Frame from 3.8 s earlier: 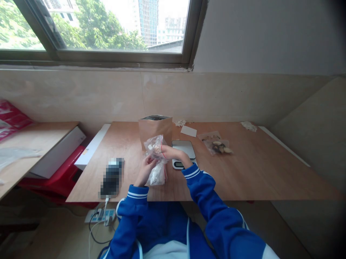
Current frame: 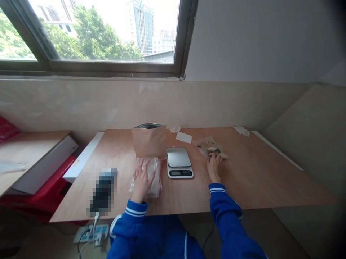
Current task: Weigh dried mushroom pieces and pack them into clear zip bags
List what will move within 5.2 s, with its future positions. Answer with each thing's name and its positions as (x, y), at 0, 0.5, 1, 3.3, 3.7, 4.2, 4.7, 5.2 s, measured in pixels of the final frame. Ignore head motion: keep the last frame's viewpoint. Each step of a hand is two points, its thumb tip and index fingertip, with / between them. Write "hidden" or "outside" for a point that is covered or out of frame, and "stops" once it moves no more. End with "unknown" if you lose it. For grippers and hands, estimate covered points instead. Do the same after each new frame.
clear zip bag: (212, 152) (187, 161) (159, 161) (155, 164) (153, 166) (149, 165) (145, 164) (145, 163)
handful of dark dried mushroom pieces: (212, 150) (190, 163) hidden (156, 168) (154, 168) (162, 132) (138, 120) (149, 126)
pale round dried mushroom piece: (223, 156) (187, 173) hidden hidden hidden hidden (145, 176) (143, 174)
left hand: (153, 171)/(149, 161) (162, 168)/(159, 158) (159, 165)/(158, 168) (148, 165)/(153, 161) (146, 165)/(149, 161) unknown
right hand: (210, 160)/(210, 156) (197, 154)/(197, 153) (162, 166)/(161, 167) (151, 169)/(150, 161) (149, 173)/(151, 166) (162, 130)/(166, 127) (138, 123)/(139, 120) (147, 126)/(147, 127)

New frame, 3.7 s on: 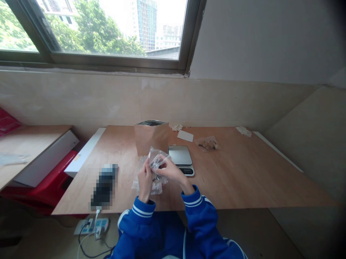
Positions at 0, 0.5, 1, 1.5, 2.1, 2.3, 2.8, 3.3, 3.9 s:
clear zip bag: (157, 163) (153, 162) (149, 161) (149, 160) (149, 152) (153, 155) (151, 155) (140, 152) (138, 153)
handful of dark dried mushroom pieces: (158, 165) (167, 130) (143, 117) (154, 123) hidden hidden hidden hidden hidden
pale round dried mushroom piece: hidden hidden (149, 173) (147, 171) (154, 165) (157, 164) (154, 160) (158, 129) hidden
right hand: (152, 170)/(153, 163) (166, 127)/(170, 125) (141, 119)/(142, 116) (150, 123)/(150, 123) (158, 155)/(158, 158) (155, 164)/(161, 163) (154, 165)/(150, 160) (157, 131)/(161, 124) (145, 123)/(143, 126)

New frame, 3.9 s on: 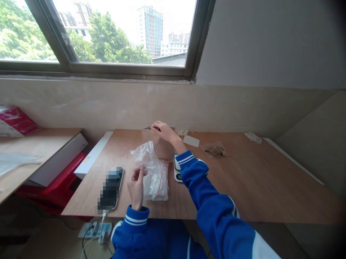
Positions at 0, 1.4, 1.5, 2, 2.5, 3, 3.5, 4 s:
clear zip bag: (145, 158) (165, 167) (164, 172) (163, 175) (160, 179) stops
clear zip bag: (215, 150) (215, 150) (215, 150) (215, 150) (211, 153) (208, 156) (184, 163) (165, 166)
handful of dried mushroom slices: (216, 151) (216, 151) (216, 151) (216, 151) (213, 156) (209, 161) (184, 172) hidden
left hand: (144, 169)/(144, 167) (153, 173)/(154, 167) (154, 170)/(154, 169) (151, 169)/(148, 171) (160, 175)/(161, 167) (165, 173)/(161, 164) (177, 168)/(173, 172) (174, 166)/(172, 172)
right hand: (152, 128)/(150, 131) (170, 146)/(165, 150) (166, 152)/(164, 153) (184, 158)/(183, 155) unknown

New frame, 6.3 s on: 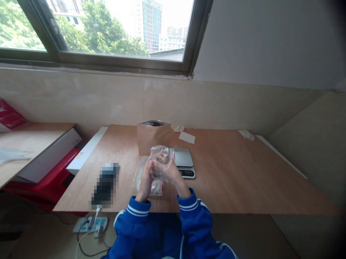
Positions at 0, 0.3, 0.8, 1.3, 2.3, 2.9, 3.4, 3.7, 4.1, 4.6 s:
clear zip bag: (162, 161) (162, 164) (152, 165) (145, 163) hidden (144, 175) (146, 175) (147, 175) (149, 175) (152, 169)
handful of dried mushroom slices: (163, 158) (163, 159) (165, 159) (162, 143) (150, 119) (154, 122) (152, 123) hidden hidden hidden
left hand: (153, 161)/(157, 155) (152, 162)/(155, 159) (145, 162)/(148, 162) (137, 162)/(146, 156) unknown
right hand: (153, 159)/(155, 156) (154, 162)/(155, 159) (159, 158)/(161, 154) (156, 145)/(156, 140) (146, 119)/(145, 117) (153, 124)/(156, 124) (156, 121)/(152, 114) (154, 121)/(154, 126) (154, 122)/(152, 125) (156, 149)/(156, 155)

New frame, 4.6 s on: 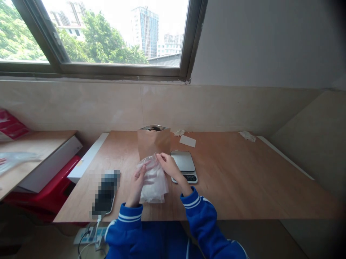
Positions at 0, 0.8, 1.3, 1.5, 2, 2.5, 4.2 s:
clear zip bag: (152, 175) (154, 176) (153, 178) (157, 180) stops
left hand: (146, 167)/(149, 161) (146, 164)/(150, 165) (144, 164)/(139, 162) (152, 169)/(147, 159) (161, 177)/(159, 167) (160, 176)/(159, 169) unknown
right hand: (157, 155)/(157, 160) (159, 166)/(157, 167) (181, 176)/(176, 174) (195, 182)/(187, 176) (195, 184)/(187, 178) (220, 183)/(216, 180) (218, 183)/(214, 182)

